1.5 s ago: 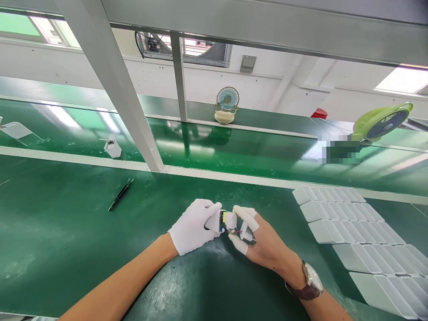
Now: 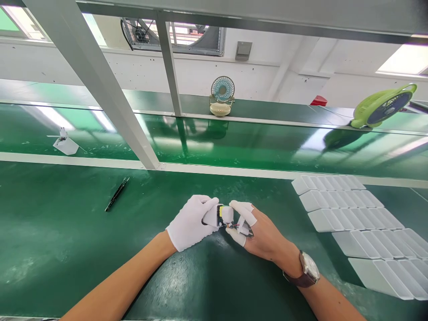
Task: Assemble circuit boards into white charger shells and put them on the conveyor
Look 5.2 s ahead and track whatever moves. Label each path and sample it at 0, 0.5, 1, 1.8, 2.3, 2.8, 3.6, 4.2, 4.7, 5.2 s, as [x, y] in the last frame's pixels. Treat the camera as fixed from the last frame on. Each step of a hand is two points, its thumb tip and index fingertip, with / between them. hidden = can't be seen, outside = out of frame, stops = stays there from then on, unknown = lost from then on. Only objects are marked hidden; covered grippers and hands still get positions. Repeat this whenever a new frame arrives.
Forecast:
white charger shell: [211, 217] [211, 217] [212, 217] [215, 216] [220, 219] [220, 217] [223, 217] [225, 223] [226, 219] [221, 213]
circuit board with white plug cap: [225, 216] [225, 216] [226, 216] [220, 212] [223, 208] [222, 208] [217, 206] [217, 216] [218, 210] [219, 203]
left hand: [212, 224]/[219, 200] [212, 225]/[219, 201] [211, 225]/[219, 201] [214, 222]/[220, 215] [214, 214]/[216, 211] [217, 214]/[221, 202] [218, 217]/[215, 208] [218, 226]/[211, 220] [220, 222]/[213, 215] [212, 215]/[205, 209]
right hand: [234, 229]/[230, 204] [233, 228]/[229, 205] [232, 229]/[229, 203] [241, 225]/[231, 209] [234, 227]/[226, 218] [230, 227]/[226, 227] [228, 224]/[225, 208] [227, 235]/[228, 206] [228, 227]/[228, 206] [231, 219]/[226, 206]

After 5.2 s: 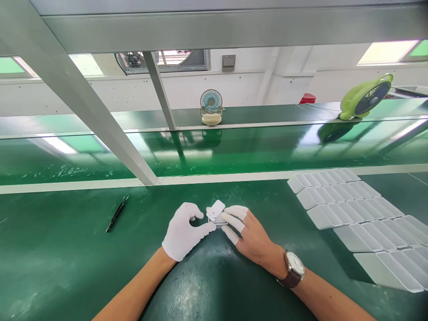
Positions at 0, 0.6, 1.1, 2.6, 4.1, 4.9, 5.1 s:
left hand: [209, 225]/[202, 219] [218, 230]/[214, 234] [215, 227]/[214, 233] [216, 229]/[216, 231] [212, 227]/[219, 214] [212, 225]/[208, 212] [212, 225]/[207, 214]
right hand: [228, 227]/[221, 214] [231, 235]/[218, 225] [231, 234]/[228, 242] [226, 227]/[221, 218] [225, 224]/[223, 220] stops

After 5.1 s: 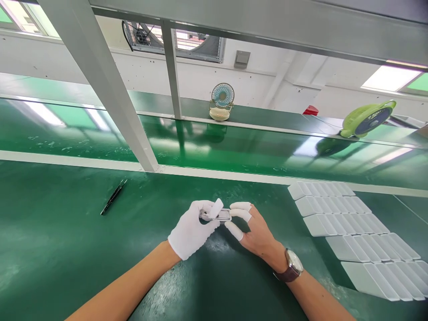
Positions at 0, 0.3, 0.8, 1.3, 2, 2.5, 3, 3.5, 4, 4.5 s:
white charger shell: [222, 216] [223, 217] [228, 224] [229, 226] [230, 222] [231, 223] [227, 219] [226, 220] [221, 220] [224, 210]
circuit board with white plug cap: [215, 210] [216, 211] [223, 220] [225, 222] [222, 218] [225, 220] [219, 212] [219, 212] [219, 212] [222, 202]
left hand: [215, 220]/[212, 208] [215, 222]/[212, 211] [226, 230]/[229, 232] [228, 230]/[222, 241] [221, 228]/[222, 233] [220, 231]/[221, 241] [215, 223]/[213, 217] [214, 223]/[210, 213] [216, 222]/[209, 213] [217, 225]/[207, 192]
right hand: [230, 222]/[230, 215] [230, 242]/[233, 245] [225, 250]/[231, 252] [225, 251]/[231, 252] [241, 240]/[245, 246] [235, 241]/[240, 248] [237, 226]/[234, 217] [231, 227]/[224, 216] [228, 231]/[218, 223] [233, 220]/[224, 210]

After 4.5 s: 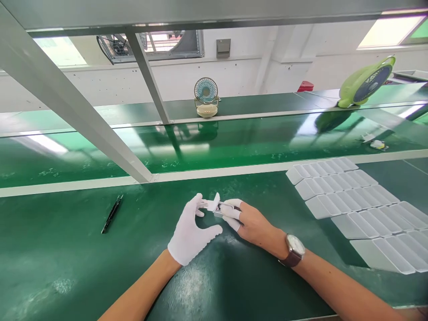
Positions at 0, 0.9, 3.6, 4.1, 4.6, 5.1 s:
white charger shell: [217, 211] [220, 214] [211, 218] stops
circuit board with white plug cap: [214, 203] [221, 195] [204, 211] stops
black tweezers: [112, 214] [112, 214] [113, 211] [169, 252] [221, 268] [248, 208]
left hand: [214, 227]/[199, 196] [215, 224]/[212, 202] [132, 213]/[130, 203] [153, 249]/[151, 258] [207, 252]/[201, 262] [207, 220]/[199, 201]
right hand: [229, 220]/[217, 211] [228, 210]/[219, 203] [265, 203]/[249, 199] [222, 260]/[215, 252] [224, 274]/[216, 264] [250, 198]/[241, 195]

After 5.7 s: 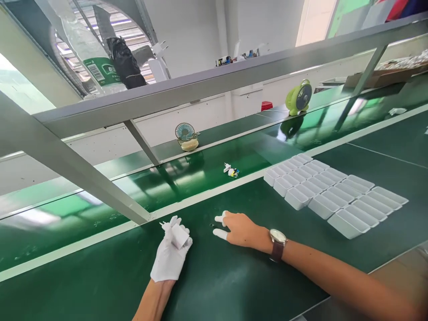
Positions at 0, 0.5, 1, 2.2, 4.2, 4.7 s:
white charger shell: [179, 236] [182, 246] [178, 242] [175, 246] hidden [188, 248]
circuit board with white plug cap: [167, 228] [174, 227] [169, 228] [169, 234] hidden [184, 233]
black tweezers: [215, 226] [220, 245] [220, 245] [219, 237] [210, 241] [217, 240]
circuit board with white plug cap: [231, 171] [220, 177] [233, 198] [239, 199] stops
left hand: [170, 224]/[177, 218] [179, 230]/[190, 224] [157, 231]/[188, 223] [170, 232]/[184, 236] unknown
right hand: [217, 232]/[219, 227] [221, 181]/[223, 175] [237, 202]/[235, 191] [214, 245]/[212, 242] [203, 251]/[193, 249] [208, 248]/[200, 243]

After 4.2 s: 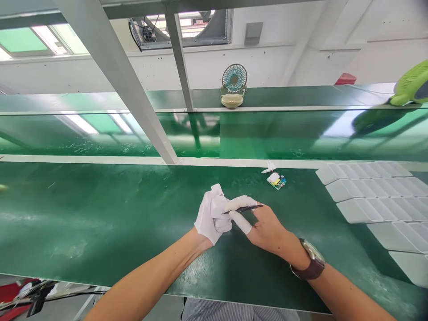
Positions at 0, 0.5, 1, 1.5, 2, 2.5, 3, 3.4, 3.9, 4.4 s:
white charger shell: hidden [218, 205] [218, 206] [221, 207] [223, 208] [216, 203] [220, 204] [234, 209] [241, 213] [232, 224]
circuit board with white plug cap: hidden [218, 190] [218, 191] [219, 191] [219, 191] [215, 189] [212, 188] [240, 204] [240, 210] [240, 217]
black tweezers: [243, 209] [255, 212] [252, 216] [249, 217] [246, 212] [267, 198] [265, 198] [273, 189] [222, 214] [169, 189]
right hand: [234, 214]/[225, 209] [242, 216]/[236, 208] [239, 220]/[232, 213] [239, 221]/[230, 215] [237, 217]/[227, 214] [255, 202]/[252, 197] [253, 202]/[249, 195] [259, 193]/[258, 183] [233, 240]/[238, 201] [235, 238]/[233, 197]

